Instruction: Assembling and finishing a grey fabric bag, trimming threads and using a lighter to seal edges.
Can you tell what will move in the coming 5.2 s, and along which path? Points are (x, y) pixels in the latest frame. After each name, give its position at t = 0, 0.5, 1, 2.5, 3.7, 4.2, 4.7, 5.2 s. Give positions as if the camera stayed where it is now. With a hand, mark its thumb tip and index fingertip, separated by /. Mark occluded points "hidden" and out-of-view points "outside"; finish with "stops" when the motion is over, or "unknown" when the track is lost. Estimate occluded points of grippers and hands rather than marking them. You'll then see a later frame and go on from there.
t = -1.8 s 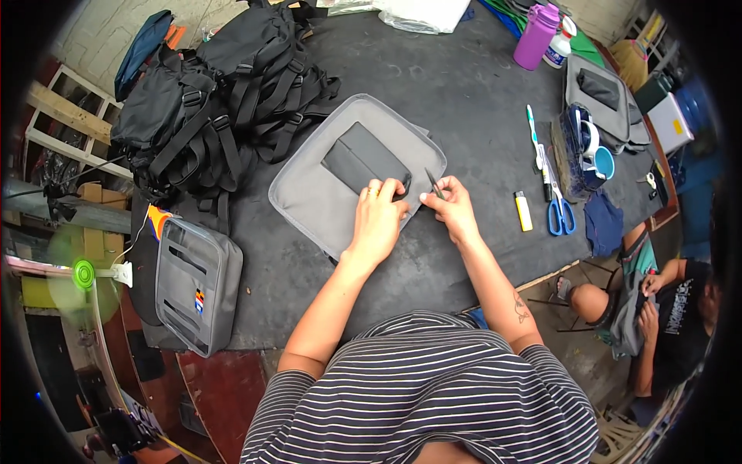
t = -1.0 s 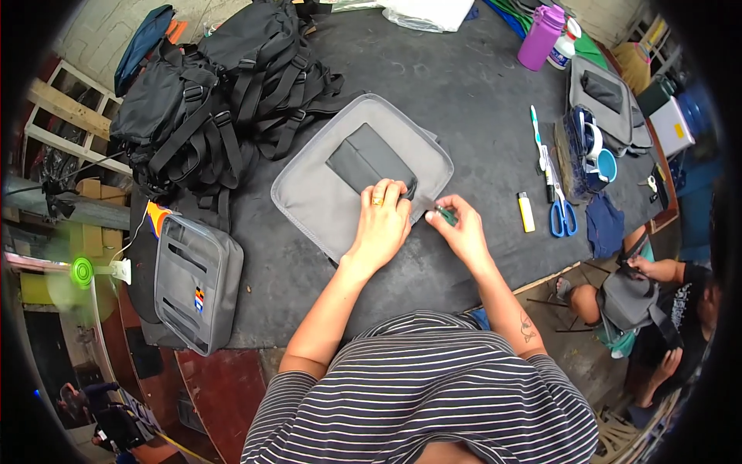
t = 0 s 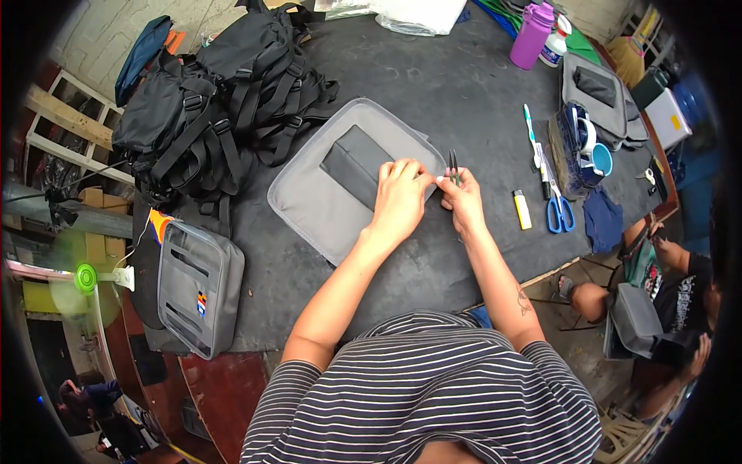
green thread snips: (454, 171) (458, 201) (450, 196) (452, 196) (462, 190) (471, 201) (451, 210) (442, 206)
left hand: (421, 189)/(432, 182) (415, 185)/(415, 182) (412, 214)/(418, 207) (416, 206)/(423, 193) (428, 192)/(428, 179) (437, 192)/(436, 182) (421, 195)/(421, 183) (423, 196)/(419, 182)
right hand: (439, 179)/(447, 174) (445, 199)/(451, 192) (435, 208)/(445, 201) (434, 204)/(446, 198) (441, 200)/(452, 189) (464, 205)/(475, 196) (444, 214)/(455, 204) (438, 209)/(445, 203)

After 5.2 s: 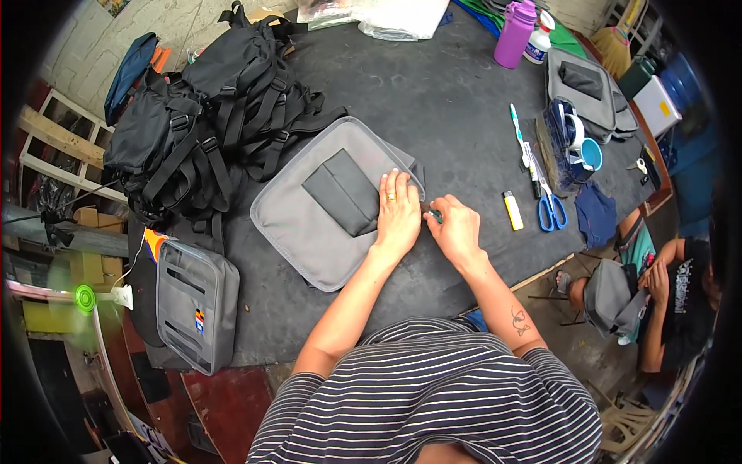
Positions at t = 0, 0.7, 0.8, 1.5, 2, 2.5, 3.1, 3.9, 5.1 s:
green thread snips: (432, 212) (476, 219) (477, 220) (490, 211) (468, 210) (474, 201) (491, 206) (478, 212) (475, 212)
left hand: (413, 204)/(409, 189) (444, 266)/(441, 245) (442, 264)/(440, 241) (431, 253)/(435, 242) (427, 247)/(432, 240) (432, 248)/(434, 244) (448, 275)/(436, 281) (430, 255)/(421, 260) (430, 254)/(421, 261)
right hand: (429, 216)/(436, 209) (464, 211)/(469, 211) (467, 210)/(470, 208) (487, 201)/(533, 160) (465, 206)/(465, 196) (469, 189)/(469, 199) (479, 194)/(478, 213) (469, 200)/(474, 210) (466, 202)/(472, 210)

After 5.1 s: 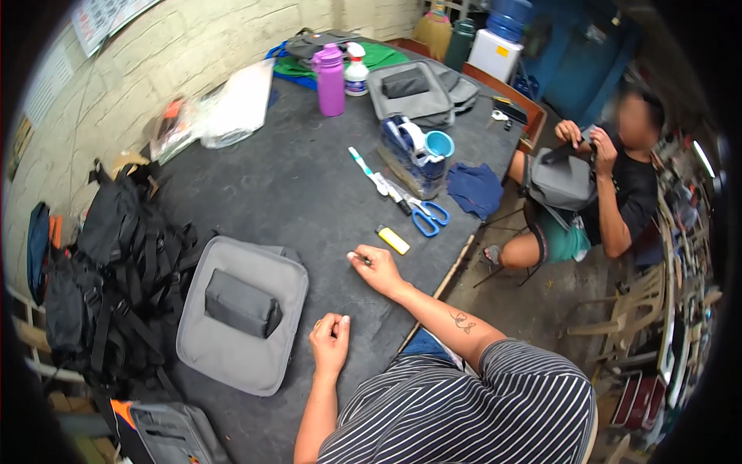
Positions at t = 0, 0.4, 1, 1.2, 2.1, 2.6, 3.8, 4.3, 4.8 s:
grey fabric bag with dark pocket: (242, 314) (242, 314) (242, 314) (242, 314) (235, 306) (286, 292) (295, 281) (293, 284) (297, 290)
green thread snips: (363, 260) (366, 258) (364, 245) (353, 260) (334, 278) (290, 244) (277, 277) (273, 279) (288, 277)
left hand: (344, 317)/(341, 326) (343, 318)/(343, 318) (276, 333)/(271, 328) (249, 340)/(244, 336) (270, 349)/(260, 339) (245, 306)/(237, 290) (249, 303)/(243, 295) (236, 299)/(235, 296) (246, 296)/(241, 297)
right hand: (349, 257)/(359, 259) (352, 256)/(362, 259) (349, 250)/(354, 258) (338, 268)/(343, 262) (324, 285)/(324, 269) (267, 266)/(268, 219) (273, 286)/(272, 262) (270, 293)/(268, 265) (283, 289)/(285, 267)

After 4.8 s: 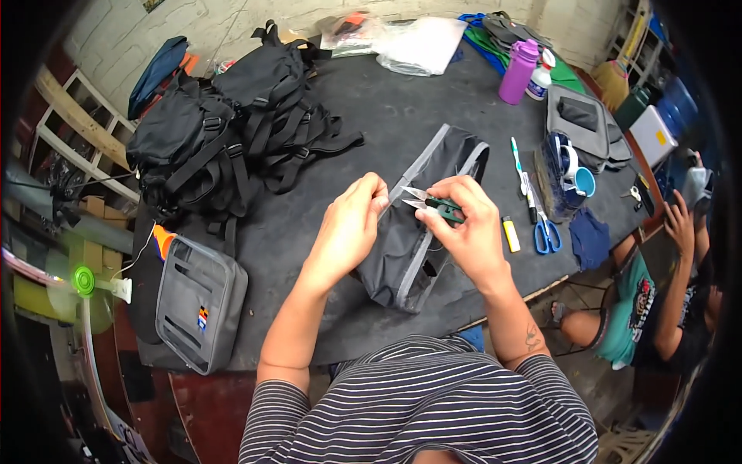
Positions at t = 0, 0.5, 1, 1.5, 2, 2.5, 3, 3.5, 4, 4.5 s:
green thread snips: (434, 204) (436, 198) (433, 210) (433, 213) (431, 214) (428, 212) (445, 197) (448, 199) (458, 193) (450, 188)
left hand: (382, 199)/(377, 197) (404, 214)/(402, 183) (397, 199)/(393, 205) (396, 203)/(394, 203) (389, 200)/(387, 204) (392, 198)/(389, 207) (376, 191)/(378, 179) (402, 182)/(405, 179) (404, 184)/(402, 179) (398, 153)/(408, 167)
right hand: (423, 212)/(436, 195) (423, 207)/(438, 191) (426, 217)/(439, 200) (427, 220)/(437, 199) (424, 221)/(435, 201) (423, 221)/(433, 200) (427, 210)/(442, 185) (428, 209)/(450, 176) (441, 199)/(459, 170) (448, 196)/(455, 181)

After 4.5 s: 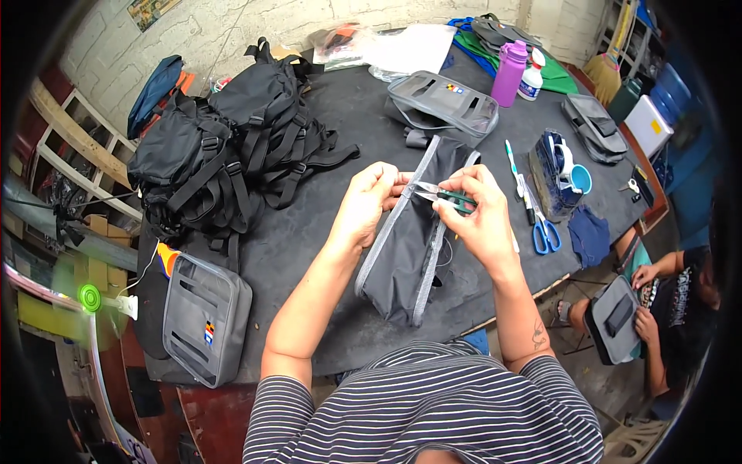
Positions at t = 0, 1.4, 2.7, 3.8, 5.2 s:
grey fabric bag with dark pocket: (414, 234) (417, 230) (443, 238) (432, 235) (403, 230)
green thread snips: (444, 196) (446, 174) (502, 176) (483, 189) (419, 194)
left hand: (392, 165)/(403, 178) (407, 164)/(406, 174) unknown
right hand: (442, 204)/(449, 188) (442, 184)/(451, 168) (485, 186)/(498, 171) (461, 184)/(479, 163) (413, 205)/(419, 184)

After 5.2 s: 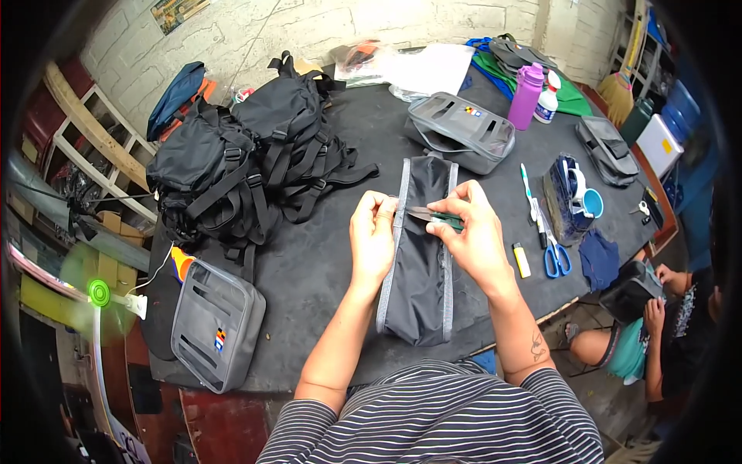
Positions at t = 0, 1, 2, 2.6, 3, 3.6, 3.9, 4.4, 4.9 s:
grey fabric bag with dark pocket: (420, 252) (423, 253) (438, 228) (429, 194) (422, 188) (416, 188) (415, 189) (427, 191) (432, 191)
green thread snips: (437, 217) (437, 221) (485, 185) (483, 177) (490, 226) (459, 227) (459, 226) (529, 223) (492, 275)
left hand: (391, 199)/(392, 210) (399, 202)/(400, 209) (420, 222)/(396, 169) (421, 213)/(431, 181) (431, 208)/(411, 156) (432, 217)/(417, 162) (435, 219)/(418, 164) (440, 227)/(424, 171) (438, 231)/(427, 172)
right hand: (431, 227)/(437, 208) (433, 230)/(434, 211) (457, 199)/(458, 169) (462, 187)/(463, 158) (478, 234)/(491, 213) (450, 237)/(456, 218) (450, 235)/(457, 219) (521, 224)/(524, 212) (517, 254)/(528, 243)

